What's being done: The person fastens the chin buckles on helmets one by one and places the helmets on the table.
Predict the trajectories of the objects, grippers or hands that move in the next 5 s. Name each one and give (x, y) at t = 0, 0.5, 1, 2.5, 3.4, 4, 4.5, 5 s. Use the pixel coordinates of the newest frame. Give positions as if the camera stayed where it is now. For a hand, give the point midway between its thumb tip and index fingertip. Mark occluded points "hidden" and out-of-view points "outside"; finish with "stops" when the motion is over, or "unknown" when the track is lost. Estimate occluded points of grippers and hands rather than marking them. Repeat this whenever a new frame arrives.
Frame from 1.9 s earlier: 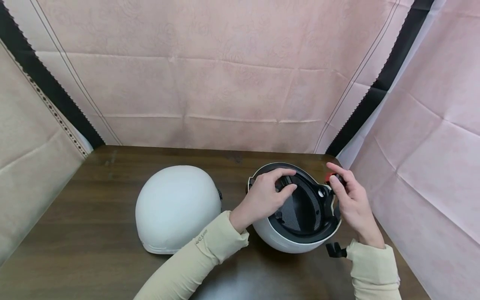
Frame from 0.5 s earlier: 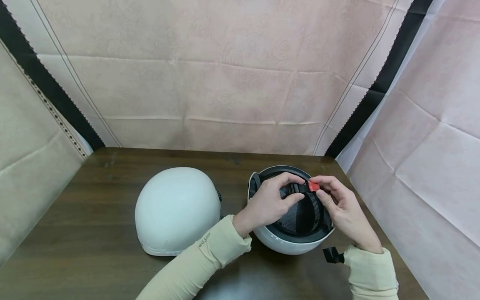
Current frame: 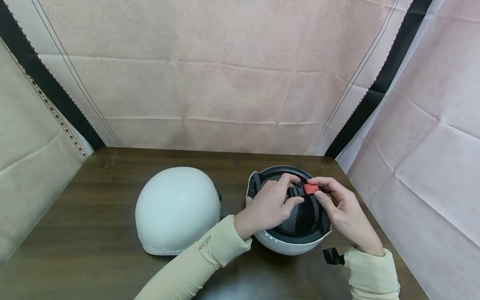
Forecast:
white helmet with chin strap: (290, 210) (290, 211) (290, 212) (295, 207) (295, 208) (290, 211) (276, 209) (273, 208)
left hand: (300, 190) (303, 191) (304, 191) (261, 193) (259, 191) (255, 191) (245, 189) (246, 187)
right hand: (309, 188) (309, 193) (304, 196) (257, 216) (263, 205) (275, 195) (276, 190) (276, 194)

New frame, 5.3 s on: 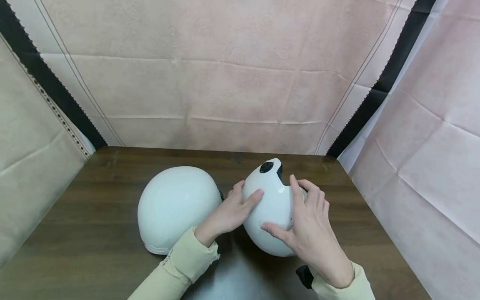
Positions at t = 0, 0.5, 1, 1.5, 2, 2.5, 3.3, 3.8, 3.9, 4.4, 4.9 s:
white helmet with chin strap: (275, 208) (278, 208) (278, 201) (290, 197) (293, 197) (281, 192) (280, 190) (279, 190) (280, 191) (278, 197) (279, 200)
left hand: (251, 185) (257, 184) (262, 185) (269, 184) (258, 182) (252, 180) (254, 184) (251, 189) (252, 190) (249, 190) (250, 187)
right hand: (276, 202) (275, 200) (285, 195) (307, 191) (314, 189) (305, 188) (296, 191) (300, 189) stops

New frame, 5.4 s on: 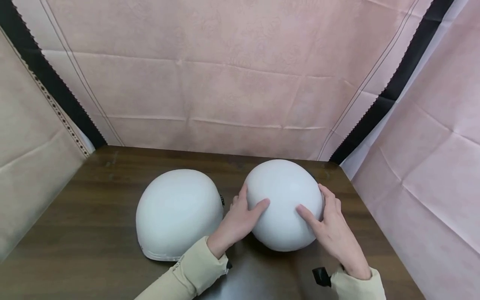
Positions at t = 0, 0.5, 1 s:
white helmet with chin strap: (283, 205) (281, 206) (276, 212)

